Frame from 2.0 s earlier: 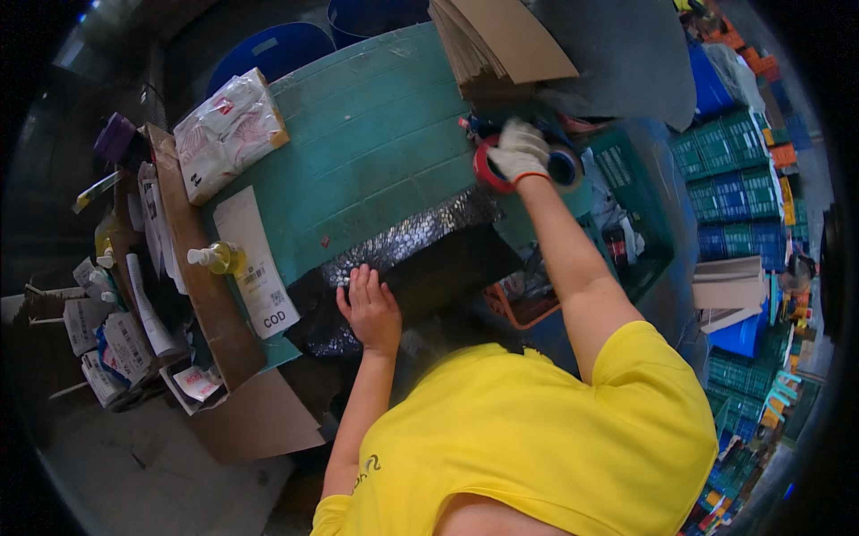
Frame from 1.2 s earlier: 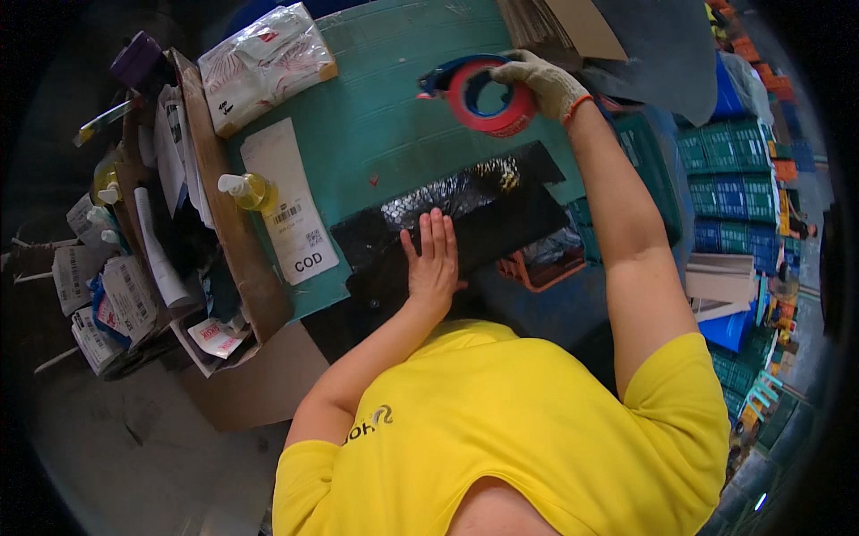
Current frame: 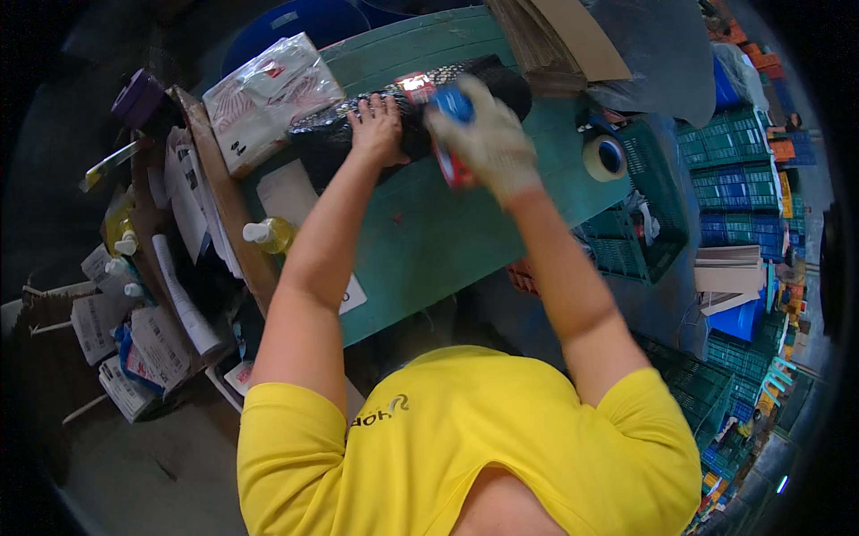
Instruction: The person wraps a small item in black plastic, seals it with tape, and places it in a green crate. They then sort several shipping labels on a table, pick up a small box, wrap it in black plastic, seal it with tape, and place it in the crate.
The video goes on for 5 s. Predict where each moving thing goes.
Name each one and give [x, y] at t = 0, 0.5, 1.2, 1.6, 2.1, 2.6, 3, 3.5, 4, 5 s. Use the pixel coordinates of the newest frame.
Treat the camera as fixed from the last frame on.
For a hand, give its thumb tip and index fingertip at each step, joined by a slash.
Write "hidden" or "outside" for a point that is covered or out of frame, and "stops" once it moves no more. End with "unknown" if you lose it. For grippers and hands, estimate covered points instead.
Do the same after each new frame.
black bubble-wrapped parcel: [407, 118] [413, 113] [428, 207] [434, 194] [499, 220] [488, 205] [503, 200] [523, 220] [503, 198] [521, 224]
red tape roll in blue dispenser: [452, 134] [524, 202] [544, 132] [553, 130] stops
clear tape roll in blue dispenser: [604, 154] [604, 154] [604, 154] [604, 154] [604, 154] [604, 154] [592, 158] [620, 130] [560, 99] [477, 159]
left hand: [402, 164]/[387, 95] [400, 158]/[386, 88] [397, 263]/[407, 294] [387, 164]/[380, 177] [478, 261]/[453, 205] [506, 267]/[512, 182] [506, 273]/[511, 200] [539, 275]/[551, 226] [512, 220]/[516, 173] [515, 271]/[517, 258]
right hand: [435, 120]/[470, 91] [505, 168]/[507, 158] [564, 131]/[569, 133] [446, 139]/[438, 133] [571, 237]/[512, 160] [487, 187]/[477, 158] [600, 170]/[619, 158] [631, 139]/[629, 98] [516, 125]/[506, 80] [409, 151]/[425, 121]

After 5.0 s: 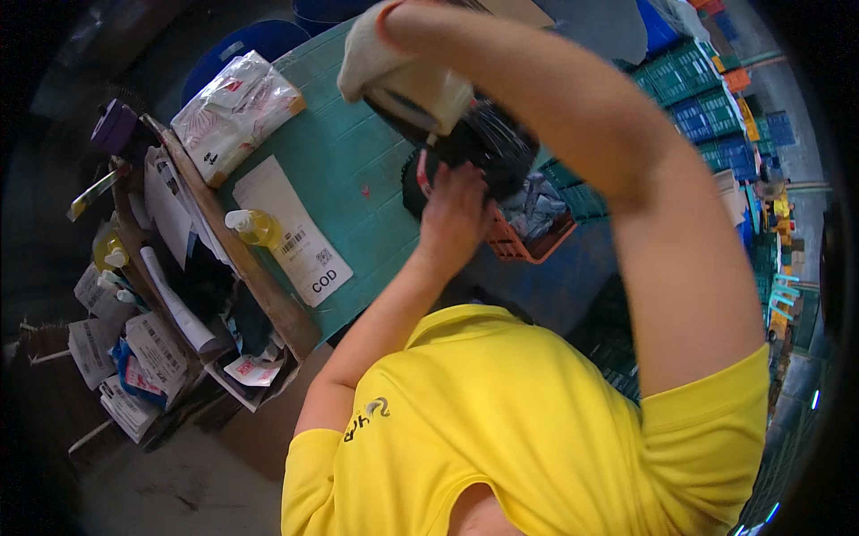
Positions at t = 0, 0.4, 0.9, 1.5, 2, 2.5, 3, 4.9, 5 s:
black bubble-wrapped parcel: [476, 158] [459, 131] [450, 130] [452, 119] [453, 123] [413, 179] [406, 168] [456, 129] [462, 133]
clear tape roll in blue dispenser: [419, 102] [531, 188] [450, 65] [577, 60] [564, 193] [563, 112] [563, 112] [563, 112] [559, 119]
left hand: [483, 205]/[480, 189] [458, 164]/[445, 140] [448, 161]/[415, 136] [466, 170]/[457, 146] [453, 185]/[454, 157] [379, 120]/[405, 136] [400, 222]/[356, 174] [468, 172]/[466, 124] [480, 179]/[474, 132]
right hand: [359, 103]/[369, 84] [519, 172]/[531, 135] [446, 78]/[456, 60] [558, 100]/[520, 51] [564, 161]/[560, 160] [529, 177]/[526, 162] [460, 190]/[437, 158] [526, 102]/[513, 66] [546, 121]/[558, 99]

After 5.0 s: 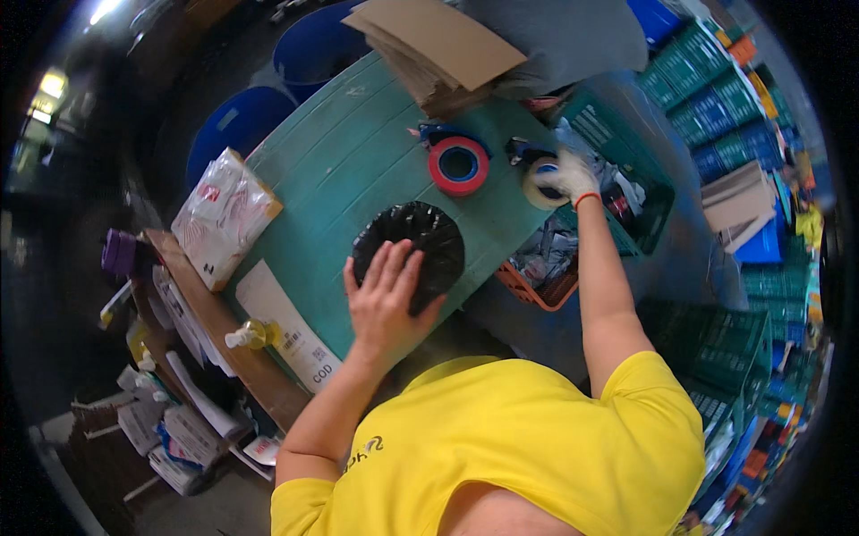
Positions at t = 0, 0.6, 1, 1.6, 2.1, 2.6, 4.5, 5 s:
black bubble-wrapped parcel: [411, 252] [414, 268] [405, 269] [378, 259] [397, 296] [375, 265] [394, 266] [361, 323]
clear tape roll in blue dispenser: [545, 180] [488, 141] [334, 215] [483, 301] [334, 248] [462, 333] [556, 188] [547, 183]
left hand: [436, 297]/[421, 252] [453, 306]/[436, 276] [441, 297]/[420, 271] [412, 275]/[375, 252] [433, 328]/[426, 318] [388, 289]/[368, 273] [410, 219]/[376, 195] [339, 347]/[280, 350]
right hand: [530, 185]/[545, 150] [486, 121]/[453, 109] [302, 211]/[319, 186] [476, 293]/[472, 254] [288, 238]/[304, 204] [448, 326]/[467, 277] [582, 170]/[570, 165] [378, 241]/[365, 245]

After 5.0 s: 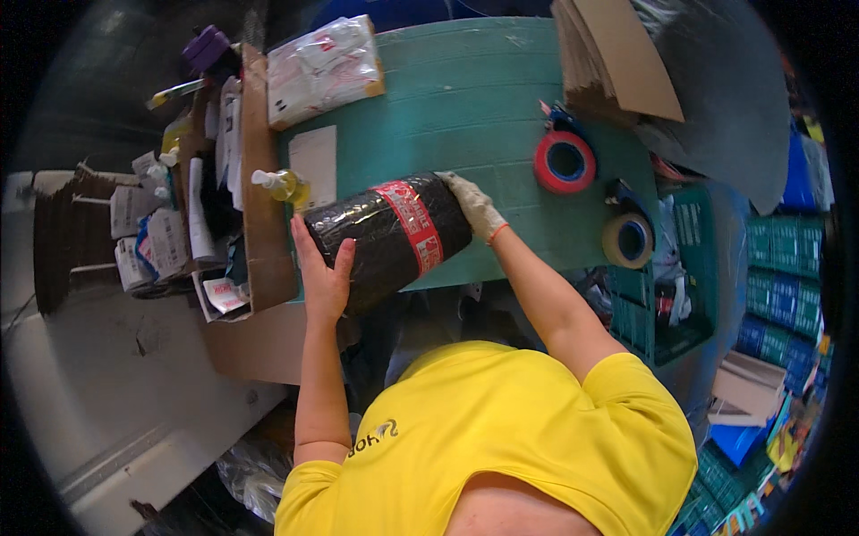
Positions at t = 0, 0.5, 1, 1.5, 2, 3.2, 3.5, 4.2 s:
black bubble-wrapped parcel: [388, 236] [462, 201] stops
yellow pump bottle: [285, 186] [285, 186] [285, 186] [296, 135] [307, 134] [287, 184] stops
white COD shipping label: [314, 172] [314, 172] [314, 172] [315, 197] [309, 205] [332, 261] [340, 256] [637, 285]
left hand: [353, 243]/[297, 212] [416, 193]/[396, 158] [315, 268]/[311, 251] [355, 237]/[337, 213] [358, 259]/[338, 231] [342, 260]/[333, 247] [350, 259]/[364, 262] [583, 280]/[578, 287]
right hand: [451, 176]/[437, 173] [522, 164]/[532, 157] [290, 181]/[300, 139] [288, 141]/[301, 124] [303, 140]/[321, 106] [373, 279]/[386, 244] [401, 299]/[411, 245] [592, 331]/[593, 315]

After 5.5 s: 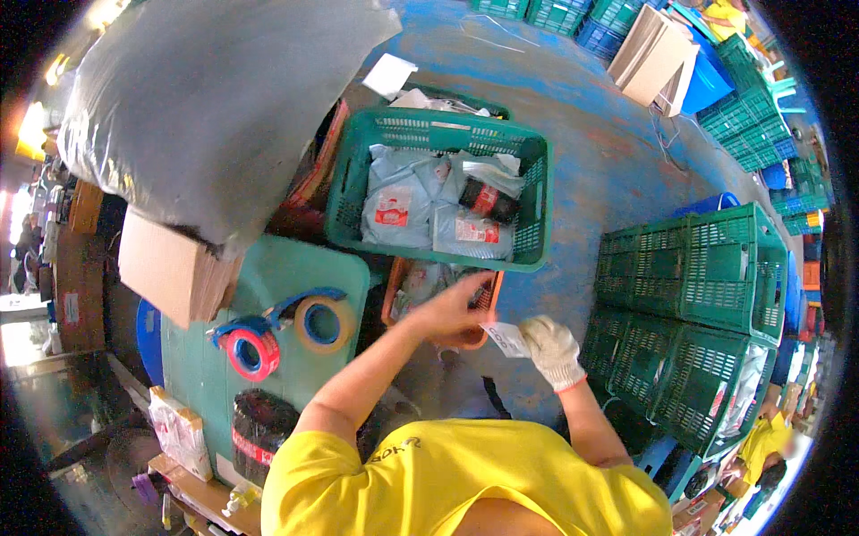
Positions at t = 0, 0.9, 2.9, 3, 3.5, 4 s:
black bubble-wrapped parcel: [266, 435] [266, 435] [74, 299] [76, 304] hidden hidden
yellow pump bottle: [242, 498] [242, 498] [242, 498] [242, 498] [239, 497] [210, 437]
white COD shipping label: [507, 339] [261, 442] [65, 287] [70, 296] hidden hidden
left hand: [492, 312]/[487, 272] [238, 440]/[236, 430] [259, 470]/[250, 465] [280, 478]/[271, 477] [307, 478]/[288, 480] [286, 474]/[267, 474]
right hand: [526, 338]/[524, 330] [282, 454]/[267, 414] [80, 316]/[80, 285] [94, 318]/[82, 291] [247, 497]/[223, 483] [208, 436]/[199, 423]

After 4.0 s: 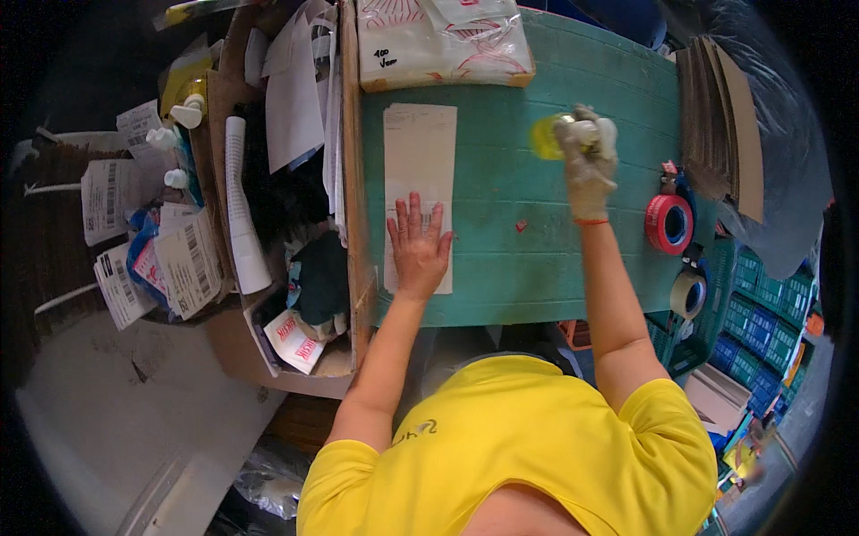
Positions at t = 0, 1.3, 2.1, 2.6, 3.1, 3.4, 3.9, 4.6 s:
yellow pump bottle: [561, 137] [633, 167] stops
white COD shipping label: [419, 194] [520, 221] [520, 221] [520, 221] [520, 221] [562, 221] [560, 230] [563, 232]
white COD shipping label: hidden [416, 195] [417, 196] [476, 194] [484, 190] [495, 200] stops
left hand: [449, 236]/[433, 204] [467, 234]/[445, 198] [439, 223]/[423, 199] [482, 220]/[472, 197] [503, 232]/[489, 194] [543, 295]/[540, 248] [461, 215]/[428, 180] [430, 209]/[419, 182]
right hand: [557, 129]/[572, 113] [637, 156]/[650, 155] [636, 156]/[652, 156] [545, 226]/[579, 192] [547, 257]/[565, 219] [555, 242]/[575, 207] [565, 242]/[582, 212] [566, 241]/[582, 213]

